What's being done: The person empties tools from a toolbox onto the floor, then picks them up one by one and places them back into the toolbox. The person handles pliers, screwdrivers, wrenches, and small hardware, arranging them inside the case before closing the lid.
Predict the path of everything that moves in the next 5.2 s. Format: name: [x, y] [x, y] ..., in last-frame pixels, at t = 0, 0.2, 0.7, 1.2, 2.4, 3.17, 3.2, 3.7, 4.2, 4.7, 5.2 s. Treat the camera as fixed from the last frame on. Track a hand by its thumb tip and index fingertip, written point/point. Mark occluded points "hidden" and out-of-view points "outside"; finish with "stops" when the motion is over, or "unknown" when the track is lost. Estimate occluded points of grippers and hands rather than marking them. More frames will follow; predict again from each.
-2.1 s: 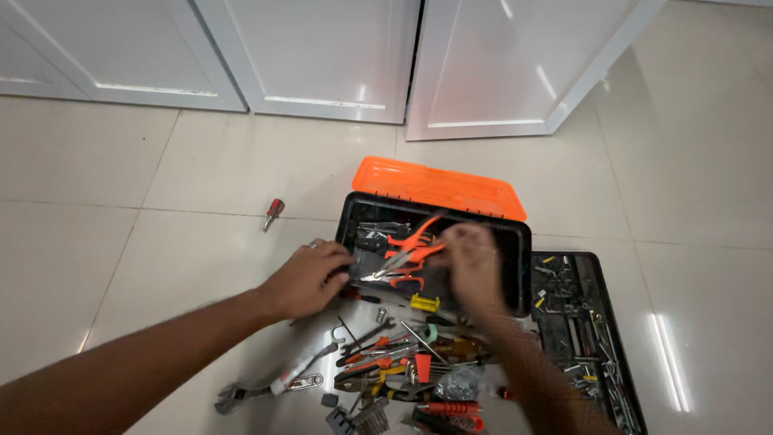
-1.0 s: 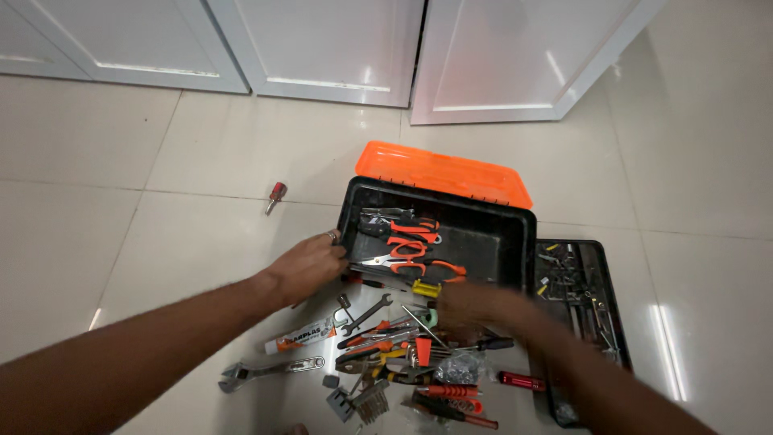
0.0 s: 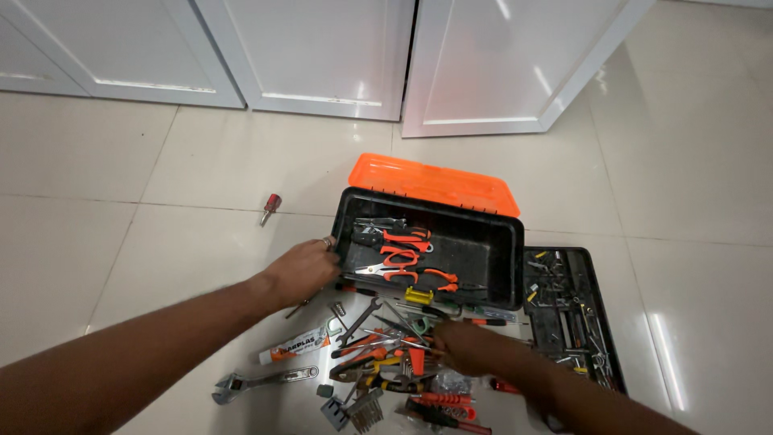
brown-handled screwdriver: [423, 347] [419, 344] [438, 238] [402, 243] [420, 254] stops
hex key set in orange holder: [417, 361] [417, 361] [417, 361] [417, 361] [403, 366] [391, 291] [395, 283] [369, 263] [363, 268] stops
orange and black groove-joint pliers: [360, 344] [360, 344] [360, 344] [360, 344] [360, 344] [360, 344] [360, 344] [360, 344] [360, 344] [338, 351] [386, 289]
left hand: [322, 277]/[322, 281] [319, 278]/[322, 282] [323, 278]/[328, 279] [318, 281]/[328, 279] [327, 290]/[358, 267] [376, 284]/[380, 290] [373, 280]/[379, 284] [335, 264]/[340, 271] [328, 252]/[328, 268] [337, 283]/[337, 294] [367, 284]/[371, 291]
right hand: [447, 362]/[449, 351] [442, 356]/[432, 349] [459, 255]/[460, 246] [413, 247]/[420, 238] [418, 387]/[414, 359] [424, 295]/[417, 300] [427, 288]/[420, 294] [389, 266]/[391, 269] [367, 332]/[371, 327] [345, 374]/[345, 360] [392, 284]/[387, 271]

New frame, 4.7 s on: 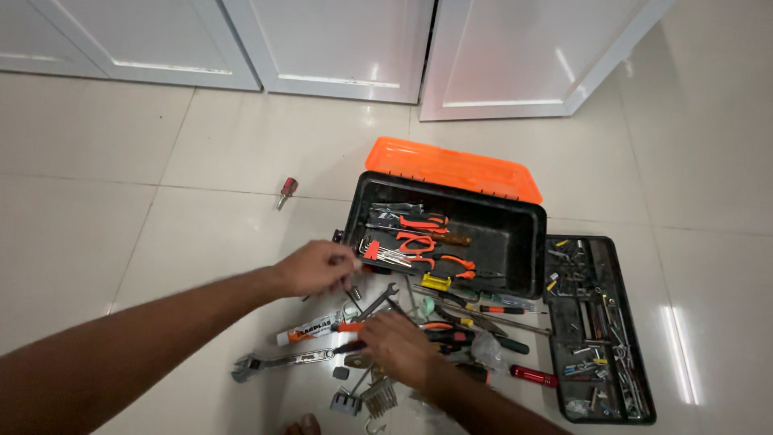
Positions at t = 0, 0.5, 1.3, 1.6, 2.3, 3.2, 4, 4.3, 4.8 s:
orange and black groove-joint pliers: [356, 335] [407, 274] [378, 311] [392, 308] [446, 219] [473, 230] stops
screwdriver with black and red grip: hidden hidden hidden hidden [455, 336] [428, 342] [460, 236] [465, 249] [482, 258]
left hand: [356, 267]/[355, 277] [386, 268]/[389, 276] [374, 343]/[373, 348] [382, 328]/[386, 318] [336, 237]/[347, 249] [322, 296]/[323, 295] [313, 298]/[314, 295] [308, 298]/[311, 292] [333, 295]/[333, 295]
right hand: [363, 358]/[362, 343] [412, 268]/[407, 256] [378, 313]/[378, 301] [398, 284]/[393, 294] [436, 228]/[447, 213] [430, 362]/[436, 339] [463, 256]/[458, 235] [477, 251]/[477, 239] [437, 400]/[427, 351]

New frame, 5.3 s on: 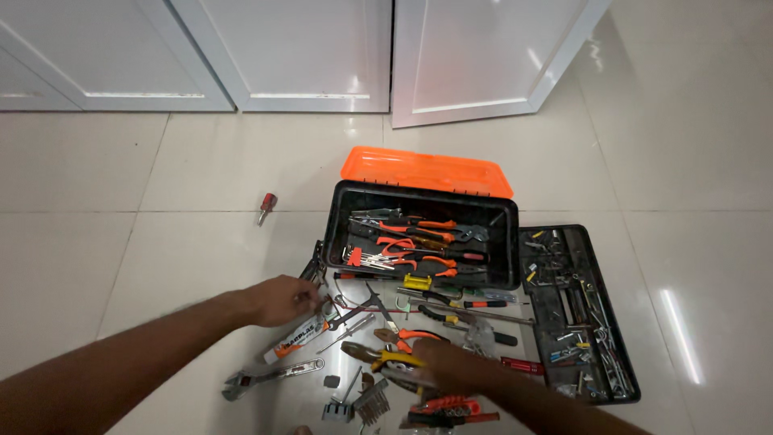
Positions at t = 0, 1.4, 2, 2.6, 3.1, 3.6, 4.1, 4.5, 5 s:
yellow and black pliers: [388, 358] [428, 220] [442, 226] stops
orange-handled combination pliers: [405, 337] [405, 337] [405, 337] [401, 341] [404, 349] [404, 347] [406, 338] [404, 335] [425, 226]
black-handled socket driver: [421, 360] [421, 360] [421, 360] [421, 360] [404, 361] [409, 361] [413, 353] [423, 341] [431, 231]
adjustable wrench: [268, 377] [268, 377] [284, 371] [291, 354] [294, 355] [297, 353] [296, 354] [294, 354] hidden
white and orange glue tube: [296, 340] [296, 340] [296, 340] [296, 340] [296, 340] [296, 340] [296, 340] [296, 340] [314, 339]
left hand: [312, 307]/[314, 306] [328, 270]/[329, 248] [277, 380]/[281, 353] [263, 363]/[281, 329] [261, 367]/[284, 330] [265, 363]/[285, 326] [266, 362]/[284, 329] [265, 365]/[286, 329] [290, 356]/[303, 336]
right hand: [415, 378]/[418, 367] [443, 255]/[454, 219] [407, 328]/[409, 311] [436, 394]/[415, 331] [436, 390]/[420, 345] [430, 378]/[413, 341] [429, 375]/[416, 339] [419, 363]/[417, 335] [441, 249]/[442, 227]

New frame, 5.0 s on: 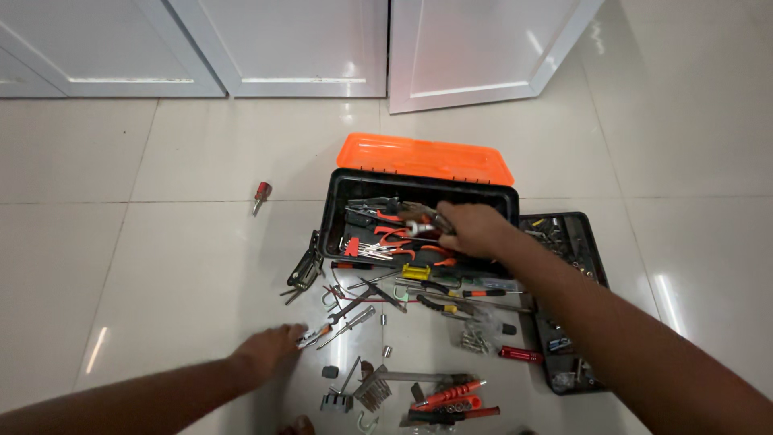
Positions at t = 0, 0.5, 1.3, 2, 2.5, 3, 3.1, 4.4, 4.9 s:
orange-handled combination pliers: [425, 217] [437, 231] [437, 231] [437, 231] [437, 231] [437, 231] [437, 231] [437, 231] hidden
white and orange glue tube: [312, 336] [314, 350] [310, 351] [372, 245] [420, 237] [389, 230] [384, 230] [355, 240] [355, 240]
flat metal file: [423, 377] [423, 377] [409, 369] [439, 252] [452, 249] [452, 249] [452, 249] [452, 249] hidden
black folding multi-tool: [306, 268] [306, 268] [306, 268] [306, 268] [306, 268] [306, 268] [306, 268] [291, 300] [373, 192]
left hand: [288, 350]/[301, 329] [276, 370]/[286, 339] [292, 357]/[302, 334] [344, 264]/[343, 252] [389, 232]/[401, 223] [356, 231]/[366, 220] [351, 234]/[361, 220] [277, 313]/[285, 310] [360, 171]/[383, 201]
right hand: [442, 242]/[443, 218] [434, 266]/[439, 259] [433, 391]/[434, 375] [459, 252]/[464, 251] [394, 344]/[397, 336] [394, 361]/[384, 347] [392, 362]/[389, 351] [326, 309]/[317, 257] [396, 195]/[406, 184]

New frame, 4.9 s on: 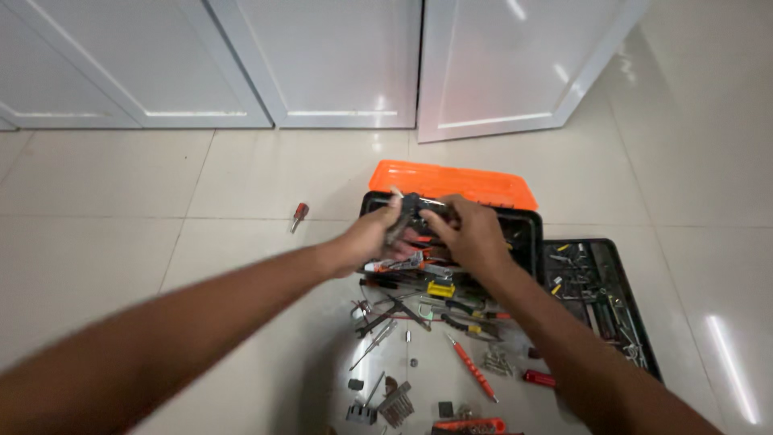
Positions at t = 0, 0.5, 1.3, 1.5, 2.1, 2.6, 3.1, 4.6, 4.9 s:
black folding multi-tool: [405, 217] [435, 228] [452, 238] [455, 243] [457, 248] [465, 259] [446, 228] [462, 248] [463, 246]
left hand: [392, 198]/[413, 226] [423, 218]/[455, 231] [463, 248]/[477, 238] [467, 247]/[479, 238] [459, 251]/[473, 245] [470, 260]/[482, 263] [440, 206]/[462, 216] [451, 228]/[474, 240] [450, 225]/[471, 235]
right hand: [426, 221]/[435, 211] [441, 246]/[449, 211] [469, 218]/[458, 209] [470, 217]/[466, 214] [487, 212]/[467, 226] [475, 268]/[461, 261] [467, 240]/[461, 239] [469, 247]/[463, 221] [488, 235]/[466, 227]

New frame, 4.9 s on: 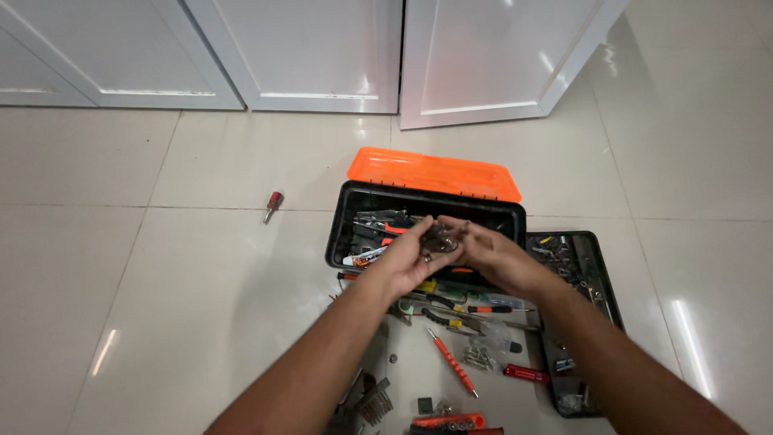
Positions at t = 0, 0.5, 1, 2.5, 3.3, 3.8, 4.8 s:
black folding multi-tool: [440, 240] [454, 232] [452, 237] [444, 241] [430, 210] [431, 205] [459, 225]
left hand: [428, 217]/[449, 228] [440, 214]/[459, 231] [441, 216]/[460, 245] [439, 209]/[464, 213] [411, 196]/[435, 209] [415, 196]/[433, 198] [471, 231]/[473, 222]
right hand: [466, 230]/[443, 221] [481, 202]/[459, 208] [466, 207]/[459, 212] [456, 229]/[454, 203] [421, 256]/[428, 234] [436, 235]/[448, 219] [450, 253]/[451, 221]

